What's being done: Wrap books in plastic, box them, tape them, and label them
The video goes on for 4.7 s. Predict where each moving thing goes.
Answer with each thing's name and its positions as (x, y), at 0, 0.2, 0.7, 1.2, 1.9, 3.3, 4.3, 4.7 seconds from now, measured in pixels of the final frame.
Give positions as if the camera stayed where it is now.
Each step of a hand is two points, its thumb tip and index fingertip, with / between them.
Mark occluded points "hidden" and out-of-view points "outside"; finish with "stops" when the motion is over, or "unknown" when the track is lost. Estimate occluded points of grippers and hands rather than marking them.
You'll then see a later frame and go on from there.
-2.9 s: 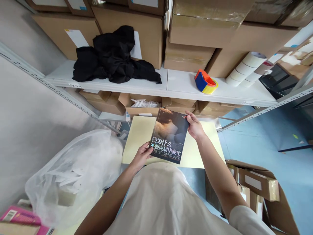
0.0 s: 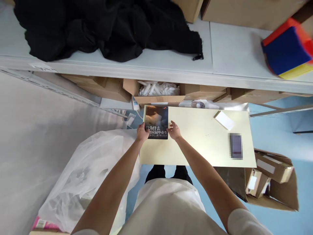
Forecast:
orange and blue tape dispenser: (289, 50) (289, 50) (289, 50) (292, 52) (221, 133) (215, 127) stops
left hand: (148, 130)/(146, 124) (162, 130)/(162, 124) (298, 71)/(276, 61) (299, 61)/(287, 47) (221, 143)/(212, 131) (197, 163)/(193, 156) (111, 180)/(101, 172) (110, 187)/(88, 180)
right hand: (167, 130)/(169, 121) (182, 132)/(182, 126) outside (305, 58)/(297, 54) (226, 142)/(227, 135) (217, 150)/(217, 140) (117, 172)/(112, 172) (85, 196)/(87, 195)

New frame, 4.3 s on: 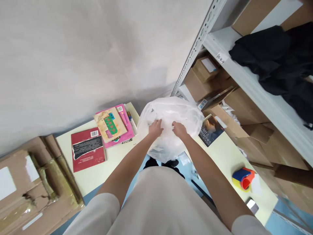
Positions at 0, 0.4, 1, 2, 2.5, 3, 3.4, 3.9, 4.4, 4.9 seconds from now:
translucent white wrapping sheet: hidden hidden (178, 129) (232, 53) (271, 139) (280, 193) (248, 175) (219, 161) (218, 162) (215, 157)
left hand: (163, 129)/(162, 120) (175, 132)/(171, 116) (166, 123)/(167, 122) (223, 55)/(220, 62) (272, 120)/(257, 94) (244, 143)/(237, 134) (209, 138)/(208, 134) (190, 140)/(190, 131) (198, 157)/(201, 145) (191, 157)/(196, 142)
right hand: (174, 129)/(171, 127) (178, 122)/(175, 123) (189, 113)/(189, 115) (219, 108)/(232, 78) (277, 159)/(265, 165) (295, 202)/(282, 201) (261, 185)/(258, 178) (230, 173)/(225, 166) (217, 178)/(222, 172) (212, 176)/(224, 175)

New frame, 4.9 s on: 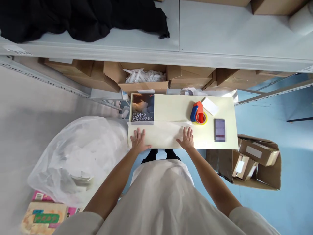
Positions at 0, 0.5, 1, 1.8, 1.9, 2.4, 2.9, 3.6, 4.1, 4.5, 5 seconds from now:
dark-covered book: (143, 109) (143, 109) (143, 109) (144, 103) (147, 104) (181, 134) (179, 131) (180, 130) (186, 131) (180, 131) (164, 131)
left hand: (150, 146)/(144, 130) (143, 126)/(136, 119) (135, 115)/(136, 116) (134, 107)/(134, 107) (135, 108)/(135, 108) (171, 142)/(169, 139) (170, 139)/(168, 132) (171, 143)/(172, 132) (177, 145)/(178, 134) (182, 134)/(181, 129) (156, 130)/(155, 128)
right hand: (177, 139)/(185, 128) (168, 127)/(172, 118) (149, 115)/(149, 113) (154, 107)/(153, 106) (157, 109)/(157, 107) (194, 138)/(194, 134) (188, 133)/(188, 130) (187, 134)/(187, 132) (194, 138)/(197, 136) (179, 139)/(182, 135) (171, 139)/(168, 133)

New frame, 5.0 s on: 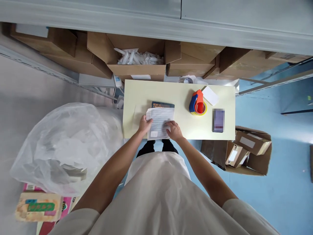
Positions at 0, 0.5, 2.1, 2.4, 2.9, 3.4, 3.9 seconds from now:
dark-covered book: (161, 121) (161, 120) (147, 120) (147, 120) (142, 105) (138, 94) (140, 97)
translucent white wrapping sheet: (156, 123) (158, 122) (147, 121) (147, 121) (141, 106) (138, 95) (139, 97)
left hand: (152, 120)/(151, 118) (152, 125)/(150, 117) (140, 124)/(139, 119) (142, 132)/(135, 124) (138, 122)/(132, 119) (133, 113)/(126, 107) unknown
right hand: (168, 129)/(165, 124) (167, 130)/(164, 124) (157, 129)/(160, 123) (158, 133)/(160, 127) (152, 123)/(152, 114) (147, 113)/(150, 105) (161, 131)/(166, 124)

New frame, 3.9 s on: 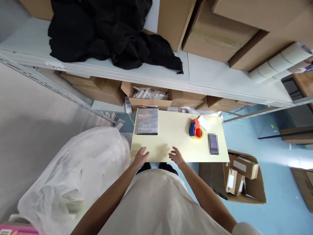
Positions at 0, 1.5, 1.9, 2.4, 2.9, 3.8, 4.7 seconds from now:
right hand: (169, 154)/(171, 147) outside outside outside outside outside outside

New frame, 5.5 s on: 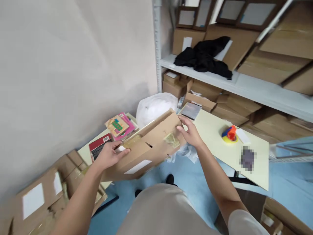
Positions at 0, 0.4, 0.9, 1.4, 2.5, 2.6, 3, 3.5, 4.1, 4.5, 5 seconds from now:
foldable cardboard box with white labels: (143, 148) (194, 136) (215, 119) (218, 118) (209, 117) (209, 118) (209, 121) (212, 121) (211, 125) (213, 126) (214, 126)
left hand: (129, 151)/(125, 152) (181, 132)/(177, 129) (207, 110)/(209, 109) (212, 108)/(212, 110) (211, 125)/(210, 127) (211, 127)/(210, 129) (215, 131)/(214, 132) (201, 115)/(198, 110) (196, 112)/(194, 114) (196, 127)/(198, 124) (195, 123)/(198, 116)
right hand: (176, 129)/(176, 117) (233, 133)/(231, 135) (262, 128)/(261, 131) (260, 131)/(256, 131) (237, 120)/(232, 120) (237, 121)/(232, 121) (235, 119)/(229, 119) (232, 117)/(226, 118) (228, 137)/(230, 130) (228, 140)/(224, 136) (234, 149)/(234, 136)

